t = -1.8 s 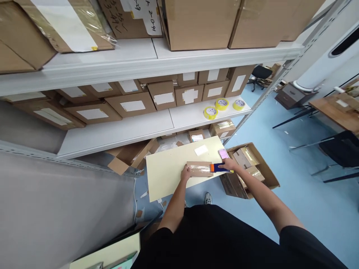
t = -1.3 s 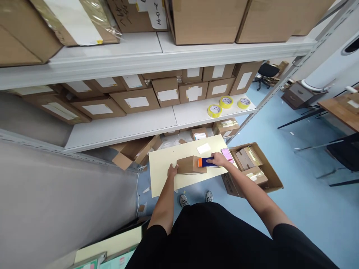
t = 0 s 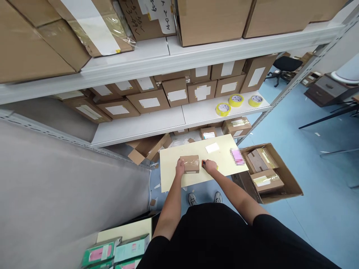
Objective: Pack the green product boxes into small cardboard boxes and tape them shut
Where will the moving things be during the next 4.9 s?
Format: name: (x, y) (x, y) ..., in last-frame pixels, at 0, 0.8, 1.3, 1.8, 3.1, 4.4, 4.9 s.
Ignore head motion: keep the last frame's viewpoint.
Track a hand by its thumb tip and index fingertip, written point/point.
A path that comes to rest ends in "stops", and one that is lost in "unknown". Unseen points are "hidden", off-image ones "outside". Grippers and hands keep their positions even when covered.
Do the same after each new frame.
small brown cardboard box: (190, 164) (190, 164) (192, 156) (197, 158) stops
orange and blue tape dispenser: (204, 164) (226, 162) stops
white shipping label: (213, 148) (213, 148) (213, 148) hidden (215, 146) (214, 146) (199, 144)
left hand: (182, 159)/(182, 158) (183, 159)/(181, 158) (190, 166)/(186, 158) (197, 169)/(194, 162) (218, 143)/(217, 140) (221, 137)/(220, 134) (206, 145)/(204, 146)

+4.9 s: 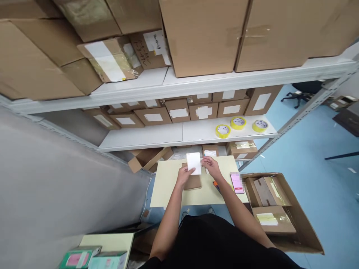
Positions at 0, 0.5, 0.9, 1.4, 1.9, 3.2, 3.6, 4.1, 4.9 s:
white shipping label: (194, 163) (188, 160) (189, 159) (193, 160) (188, 169) (122, 179) (158, 170) (188, 172) (193, 174)
left hand: (196, 168)/(196, 168) (191, 165)/(191, 164) (192, 165)/(191, 164) (194, 168)/(190, 162) (181, 168)/(188, 170) (110, 186)/(115, 185) (154, 183)/(154, 181) (182, 178)/(179, 180) (188, 180)/(187, 179)
right hand: (202, 163)/(202, 160) (198, 170)/(198, 171) (199, 170)/(199, 171) (198, 170)/(198, 172) (189, 170)/(190, 173) (137, 164)/(141, 165) (154, 175)/(158, 177) (187, 177)/(189, 179) (196, 179)/(200, 177)

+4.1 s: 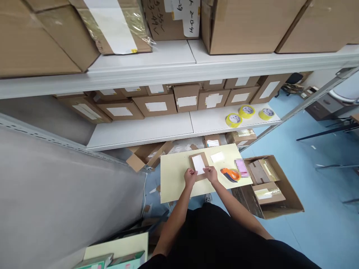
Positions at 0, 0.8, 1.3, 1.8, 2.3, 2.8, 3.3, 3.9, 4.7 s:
small brown cardboard box: (199, 166) (199, 166) (194, 166) (196, 164) (241, 168) (285, 187) (285, 200) (283, 209) (283, 209)
white shipping label: (199, 164) (197, 166) (190, 165) hidden hidden hidden (282, 199) (280, 203) (280, 203)
right hand: (202, 169)/(204, 171) (206, 170)/(210, 167) (203, 173)/(202, 170) (202, 179)/(201, 172) (250, 188)/(253, 180) (304, 208)/(307, 204) (337, 224)/(339, 220) (268, 178)/(269, 169) (231, 173)/(231, 170)

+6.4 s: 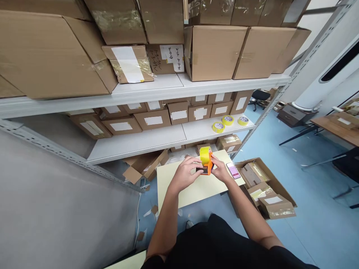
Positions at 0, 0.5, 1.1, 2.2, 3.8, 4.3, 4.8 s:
orange and blue tape dispenser: (206, 161) (207, 156) (211, 145) (204, 129) hidden hidden hidden
left hand: (203, 170)/(206, 169) (201, 149)/(204, 152) (213, 138)/(210, 132) (197, 161)/(192, 156) outside outside unknown
right hand: (205, 168)/(205, 166) (208, 164)/(207, 157) (213, 151)/(212, 147) (199, 136)/(196, 132) outside outside outside

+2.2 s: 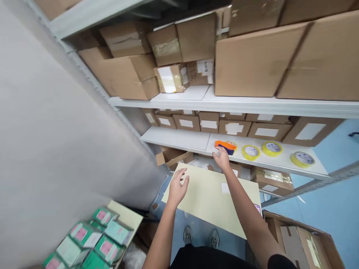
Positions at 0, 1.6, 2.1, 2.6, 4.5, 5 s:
green product box: hidden (69, 245) (85, 236) (85, 237) (195, 191) (194, 184)
left hand: (187, 177)/(187, 169) (67, 254)/(71, 253) (97, 236)/(94, 241) unknown
right hand: (214, 153)/(214, 148) (70, 243)/(78, 234) (94, 228)/(99, 226) (90, 233)/(94, 230) (198, 186)/(199, 185) (197, 185)/(200, 185)

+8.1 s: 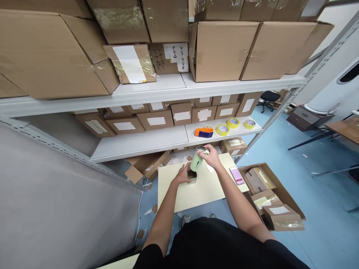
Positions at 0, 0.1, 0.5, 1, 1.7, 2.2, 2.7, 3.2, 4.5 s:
pale green tumbler: (197, 160) (198, 161) (194, 159) (198, 156) (199, 156) (199, 156) (197, 158) (195, 157) (189, 171)
right hand: (198, 153)/(202, 151) (198, 152)/(202, 151) (198, 156)/(197, 147) (196, 165)/(201, 148) (198, 167)/(205, 147) (198, 167)/(205, 146) (196, 168)/(201, 147) (195, 170)/(202, 147) (196, 176)/(196, 180)

